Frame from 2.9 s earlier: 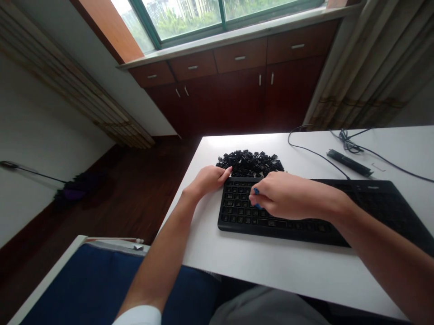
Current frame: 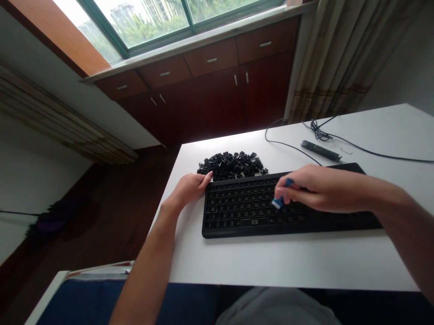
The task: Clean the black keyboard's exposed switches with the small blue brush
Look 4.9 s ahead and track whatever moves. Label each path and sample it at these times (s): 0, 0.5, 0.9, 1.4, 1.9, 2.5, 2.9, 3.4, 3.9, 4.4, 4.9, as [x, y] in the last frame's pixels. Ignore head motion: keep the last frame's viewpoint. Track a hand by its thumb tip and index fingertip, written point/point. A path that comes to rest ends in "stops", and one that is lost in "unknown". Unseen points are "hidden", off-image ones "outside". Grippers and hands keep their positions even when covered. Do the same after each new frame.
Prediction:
small blue brush with white bristles: [284, 190] [285, 186] [281, 195] [324, 170] [332, 184] [332, 161] [336, 190] [339, 156] [347, 147] [350, 150] [351, 149]
right hand: [280, 195]/[286, 206] [282, 188]/[293, 197] [281, 196]/[282, 204] [322, 175]/[315, 173] [319, 179]/[329, 193] [328, 167]/[319, 170] [328, 183]/[327, 192] [333, 160]/[327, 160] [342, 146]/[334, 148] [343, 152]/[340, 160] [346, 149]/[339, 155]

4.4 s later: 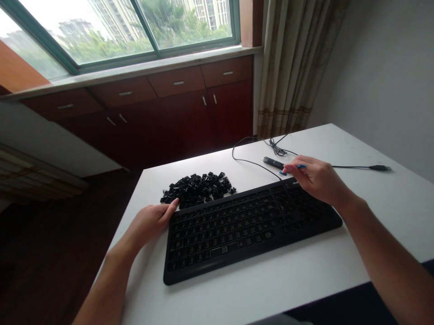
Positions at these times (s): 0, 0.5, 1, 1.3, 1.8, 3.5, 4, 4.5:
small blue brush with white bristles: [293, 169] [294, 167] [301, 169] [310, 163] [328, 178] [337, 173] [346, 172] [341, 176]
right hand: [288, 171]/[288, 177] [290, 169]/[288, 173] [293, 169]/[297, 177] [302, 167]/[302, 170] [326, 176]/[322, 178] [333, 174]/[326, 173] [342, 174]/[330, 172] [338, 175]/[325, 176]

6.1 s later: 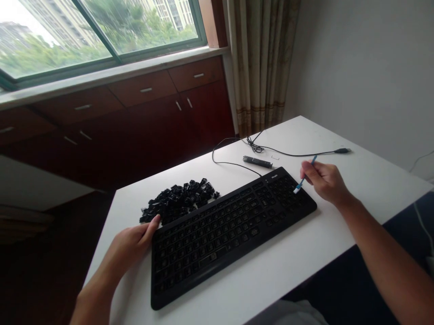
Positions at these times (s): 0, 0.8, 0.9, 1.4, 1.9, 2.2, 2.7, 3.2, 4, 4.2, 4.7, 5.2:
small blue brush with white bristles: [305, 174] [306, 189] [308, 182] [329, 199] [335, 201] [337, 195] [335, 195] [338, 197] [331, 210] [319, 197] [305, 197] [306, 197]
left hand: [161, 222]/[155, 238] [162, 222]/[155, 239] [162, 222]/[155, 239] [161, 222]/[156, 234] [194, 236]/[190, 247] [272, 313]/[252, 313] [269, 295]/[258, 306] [268, 295]/[257, 308] [259, 303]/[243, 304] stops
right hand: [302, 168]/[303, 181] [295, 178]/[308, 194] [299, 175]/[306, 190] [325, 195]/[320, 203] [335, 195]/[321, 197] [332, 194]/[326, 185] [334, 194]/[322, 189] [336, 197]/[323, 190] [330, 202]/[322, 211] [315, 200]/[310, 196] [304, 201]/[300, 199] [303, 200]/[299, 194]

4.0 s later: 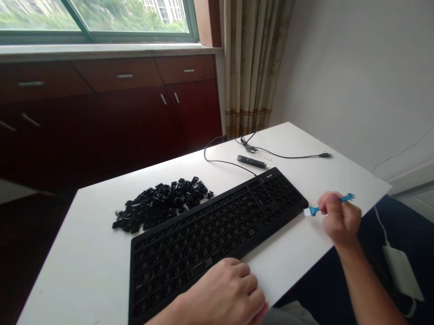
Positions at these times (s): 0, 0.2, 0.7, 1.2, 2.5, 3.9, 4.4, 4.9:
small blue brush with white bristles: [328, 205] [317, 194] [304, 194] [304, 194] [311, 200] [302, 187] [285, 192] [279, 197]
right hand: [328, 197]/[319, 207] [314, 196]/[308, 192] [303, 198]/[298, 196] [301, 197]/[298, 192] [311, 195]/[302, 198] [304, 190]/[299, 186] [286, 197]/[281, 190] [285, 200]/[278, 195]

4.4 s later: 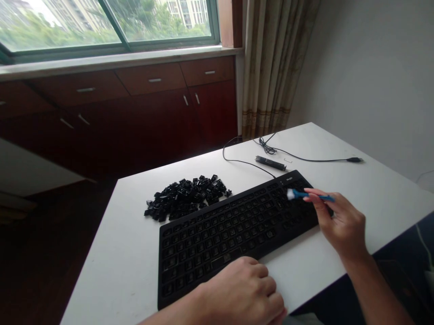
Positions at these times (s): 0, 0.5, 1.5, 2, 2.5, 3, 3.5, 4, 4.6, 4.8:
small blue brush with white bristles: [311, 196] [304, 201] [325, 221] [325, 216] [330, 208] [324, 206] [325, 219] [322, 221] [316, 219] [300, 237]
right hand: [311, 202]/[306, 194] [310, 204]/[302, 199] [318, 206]/[320, 226] [324, 207]/[319, 219] [331, 202]/[318, 210] [328, 199]/[318, 210] [322, 203]/[320, 223] [318, 207]/[315, 224] [320, 213]/[310, 221] [300, 233]/[296, 237]

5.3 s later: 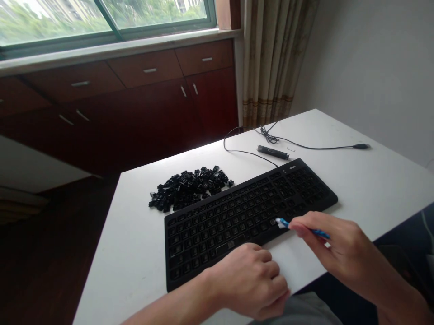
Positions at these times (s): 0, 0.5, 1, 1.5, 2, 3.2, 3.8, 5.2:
small blue brush with white bristles: [303, 228] [337, 250] [330, 202] [338, 209] [328, 228] [303, 195] hidden [295, 159]
right hand: [305, 229]/[300, 225] [312, 219]/[330, 240] [333, 208]/[323, 200] [346, 224]/[333, 214] [328, 220]/[318, 219] [309, 204]/[299, 196] unknown

